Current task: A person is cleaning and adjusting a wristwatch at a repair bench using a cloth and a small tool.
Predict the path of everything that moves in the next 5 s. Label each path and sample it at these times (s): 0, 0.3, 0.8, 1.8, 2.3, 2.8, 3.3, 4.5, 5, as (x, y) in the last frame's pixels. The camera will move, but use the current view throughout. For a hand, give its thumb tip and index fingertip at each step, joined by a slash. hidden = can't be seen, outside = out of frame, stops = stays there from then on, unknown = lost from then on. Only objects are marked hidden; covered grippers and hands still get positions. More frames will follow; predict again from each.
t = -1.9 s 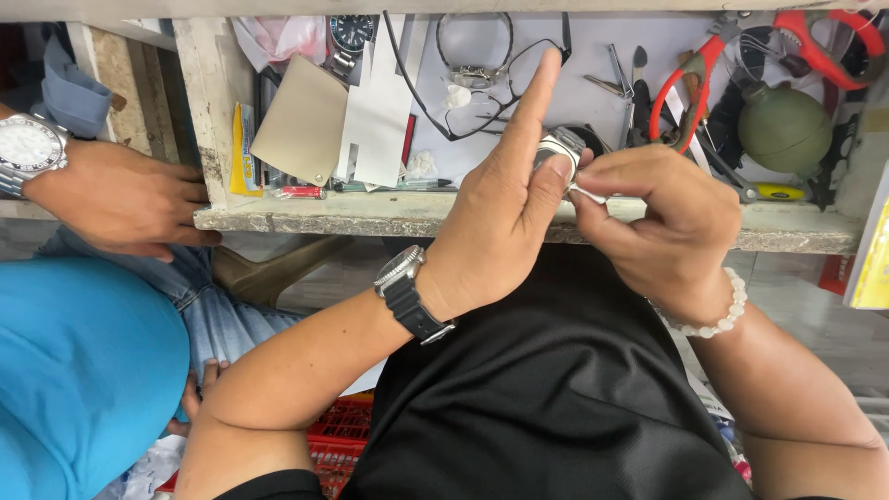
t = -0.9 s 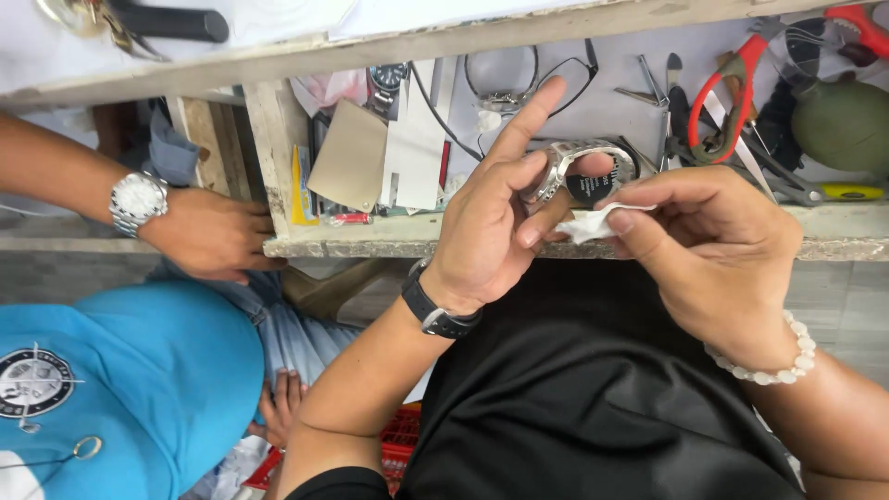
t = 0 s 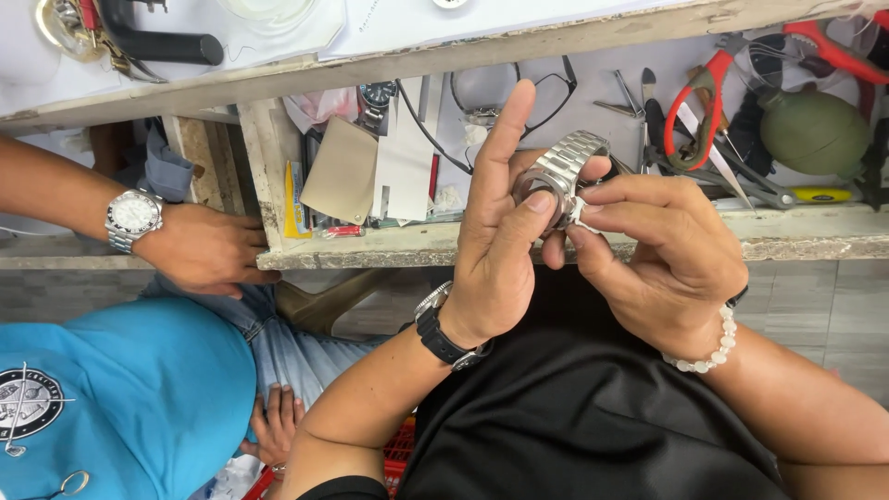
silver metal-band wristwatch: (551, 185) (554, 182) (553, 184) (559, 182) (536, 163) (531, 171) (542, 180) (537, 175) (553, 183)
small white cleaning cloth: (579, 214) (581, 212) (576, 219) (574, 231) (592, 223) (629, 222) (584, 214) (565, 213) (581, 247)
left hand: (543, 192)/(521, 93) (549, 194)/(521, 96) (548, 204)/(519, 107) (551, 217)/(523, 135) (517, 171)/(489, 79) (508, 185)/(500, 83) (520, 183)/(523, 95) (537, 195)/(506, 96) (555, 213)/(531, 128)
right hand: (574, 214)/(596, 217) (577, 214)/(595, 220) (574, 224)/(586, 227) (574, 241)/(584, 237) (625, 220)/(611, 223) (653, 195)/(654, 181) (596, 176)/(601, 183) (570, 191)/(581, 194) (573, 212)/(589, 201)

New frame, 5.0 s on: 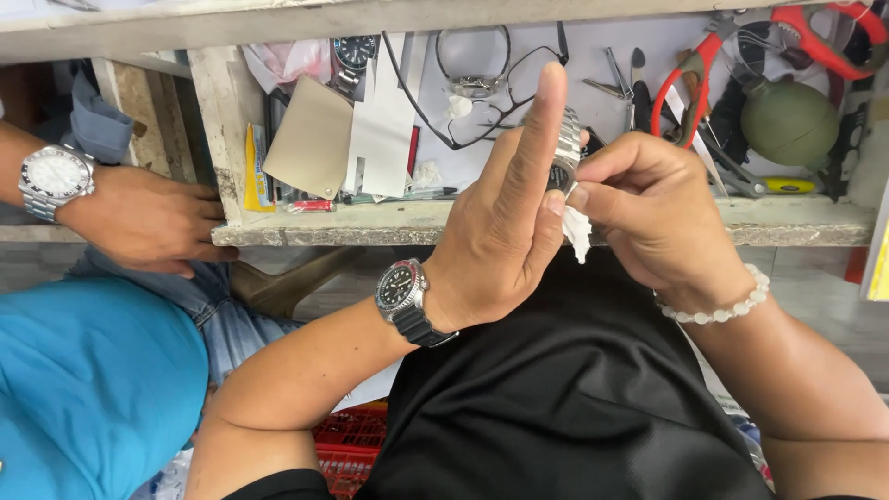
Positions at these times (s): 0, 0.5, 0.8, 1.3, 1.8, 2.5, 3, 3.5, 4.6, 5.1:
silver metal-band wristwatch: (563, 160) (531, 151) (533, 153) (536, 140) (542, 139) (545, 136) (549, 126) (586, 118) (543, 142) (544, 134)
small white cleaning cloth: (576, 231) (617, 194) (603, 196) (565, 182) (568, 182) (568, 177) (572, 172) (604, 224) (628, 190) (569, 187)
left hand: (560, 192)/(545, 97) (510, 152)/(486, 43) (510, 151)/(499, 43) (528, 155)/(506, 39) (536, 157)/(509, 34) (542, 151)/(522, 32) (544, 165)/(524, 73) (559, 181)/(588, 147) (505, 137)/(504, 50) (536, 155)/(493, 39)
right hand: (570, 193)/(588, 182) (619, 154)/(629, 148) (623, 162)/(615, 162) (576, 163)/(586, 165) (578, 160)/(591, 167) (580, 162)/(586, 163) (576, 173)/(581, 165) (601, 189)/(593, 198) (640, 162)/(653, 148) (575, 170)/(588, 166)

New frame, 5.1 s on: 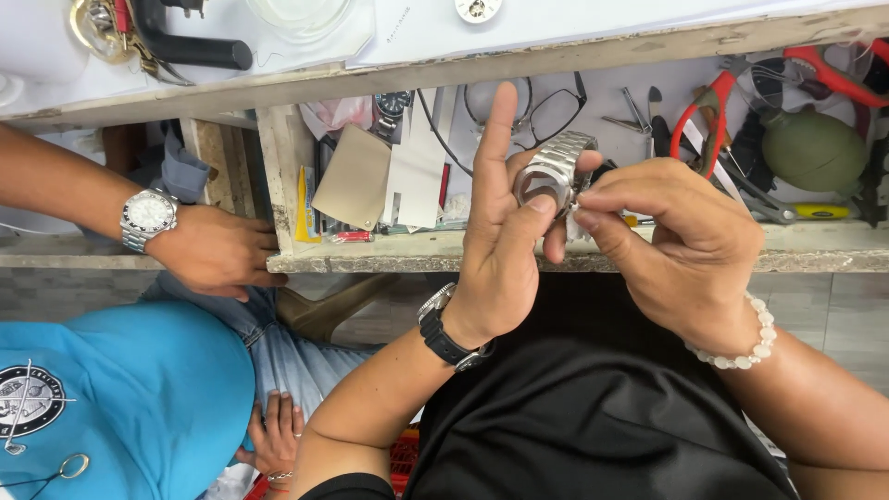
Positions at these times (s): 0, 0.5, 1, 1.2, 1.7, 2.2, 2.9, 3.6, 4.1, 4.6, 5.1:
small white cleaning cloth: (575, 222) (576, 232) (577, 248) (580, 255) (583, 244) (603, 237) (595, 222) (592, 219) (583, 212) (580, 214) (579, 233)
left hand: (542, 195)/(503, 97) (551, 204)/(504, 108) (554, 215)/(520, 123) (553, 230)/(526, 155) (557, 220)/(533, 137) (545, 204)/(512, 104) (540, 191)/(534, 96) (564, 196)/(550, 95) (558, 195)/(544, 91) (556, 201)/(543, 104) (551, 207)/(533, 118)
right hand: (581, 207)/(592, 203) (583, 209)/(596, 203) (578, 216)/(615, 209) (577, 229)/(613, 214) (583, 220)/(608, 192) (608, 218)/(600, 173) (608, 198)/(617, 199) (604, 182)/(609, 199) (599, 181)/(596, 196) (589, 198)/(591, 205) (581, 211)/(594, 207)

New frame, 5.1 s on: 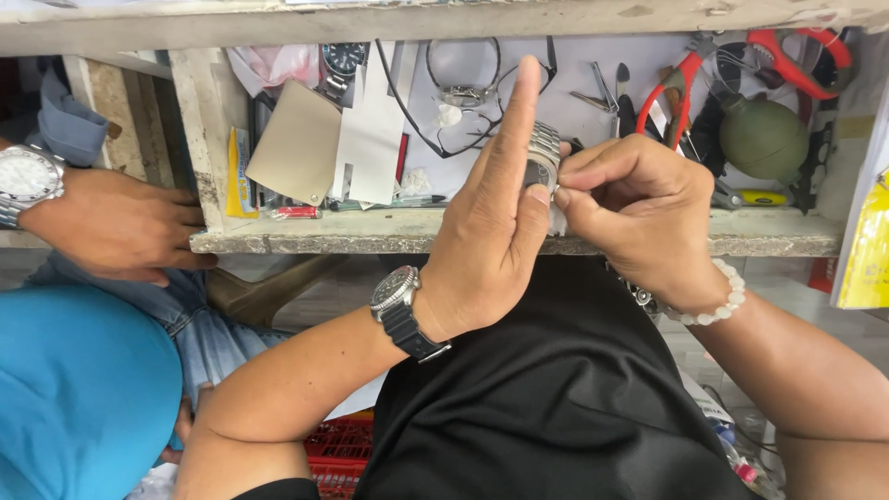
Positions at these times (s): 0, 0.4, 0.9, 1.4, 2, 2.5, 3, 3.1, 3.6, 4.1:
silver metal-band wristwatch: (540, 160) (523, 180) (539, 172) (541, 165) (543, 165) (552, 152) (566, 153) (568, 152) (577, 156) (578, 158)
small white cleaning cloth: (557, 217) (545, 214) (600, 193) (575, 217) (557, 201) (574, 187) (588, 187) (589, 185) (593, 193) hidden
left hand: (532, 188)/(521, 82) (519, 189)/(503, 85) (520, 170)/(527, 69) (517, 164)/(531, 72) (537, 169)/(516, 52) (549, 163)/(515, 37) (566, 169)/(524, 39) (568, 168)/(526, 41) (578, 182)/(547, 59) (573, 187)/(562, 65)
right hand: (559, 193)/(574, 189) (556, 187)/(561, 199) (620, 163)/(624, 168) (602, 188)/(610, 193) (585, 160)/(582, 177) (581, 174)/(605, 180) (588, 181)/(609, 194) (591, 181)/(612, 200) (587, 189)/(607, 197) (583, 207)/(595, 213)

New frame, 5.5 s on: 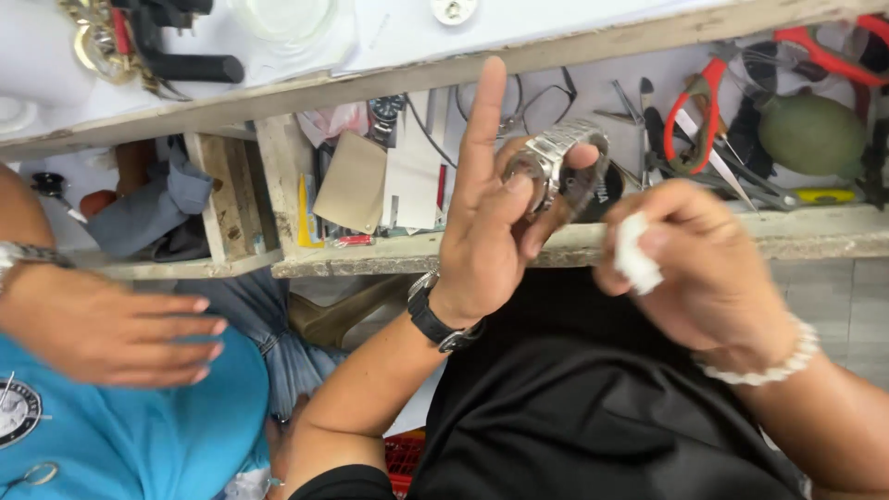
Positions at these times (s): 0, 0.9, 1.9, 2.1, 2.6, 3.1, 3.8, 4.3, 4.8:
silver metal-band wristwatch: (542, 167) (532, 172) (482, 186) (460, 183) (456, 197) (470, 174) (509, 163) (507, 152) (498, 149)
small white cleaning cloth: (636, 253) (621, 218) (585, 113) (585, 113) (571, 140) (556, 172) (576, 170) (548, 184) (545, 181)
left hand: (527, 178)/(492, 71) (497, 167)/(501, 97) (453, 173)/(465, 136) (443, 188)/(445, 148) (498, 230)/(444, 143) (549, 215)/(454, 116) (558, 192)/(481, 96) (572, 187)/(486, 89) (549, 169)/(478, 89)
right hand: (636, 240)/(635, 234) (629, 201)/(634, 179) (675, 160)/(677, 133) (708, 131)/(703, 118) (596, 105)/(606, 119) (576, 197)/(587, 204) (583, 191)/(586, 178) (573, 192)/(581, 193) (584, 172)/(588, 151)

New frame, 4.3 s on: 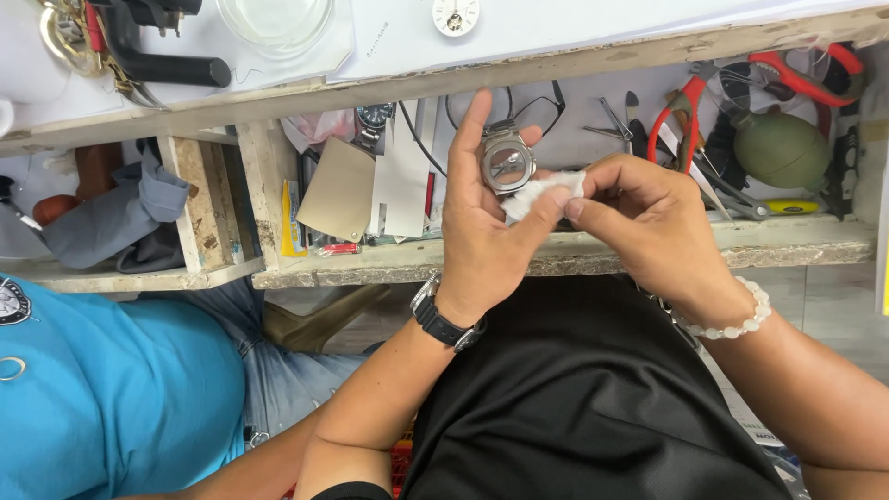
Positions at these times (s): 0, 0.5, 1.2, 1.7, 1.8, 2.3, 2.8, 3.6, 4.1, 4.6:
silver metal-band wristwatch: (507, 162) (497, 159) (493, 163) (506, 160) (506, 158) (525, 161) (511, 177) (533, 187) (544, 184) (555, 183)
small white cleaning cloth: (545, 194) (541, 191) (552, 188) (563, 186) (569, 180) (626, 182) (630, 191) (579, 232) (578, 239) (590, 230)
left hand: (571, 198)/(485, 100) (548, 180)/(477, 99) (542, 181)/(470, 103) (553, 184)/(484, 95) (556, 186)/(485, 97) (527, 176)/(513, 108) (521, 206)/(499, 132) (536, 231)/(491, 135) (545, 223)/(486, 125) (554, 217)/(491, 116)
right hand: (568, 202)/(577, 203) (579, 182)/(582, 162) (587, 171)/(604, 155) (596, 176)/(583, 152) (573, 191)/(582, 149) (635, 163)/(640, 147) (640, 171)/(635, 162) (583, 220)/(591, 200) (577, 218)/(586, 203) (588, 210)/(590, 207)

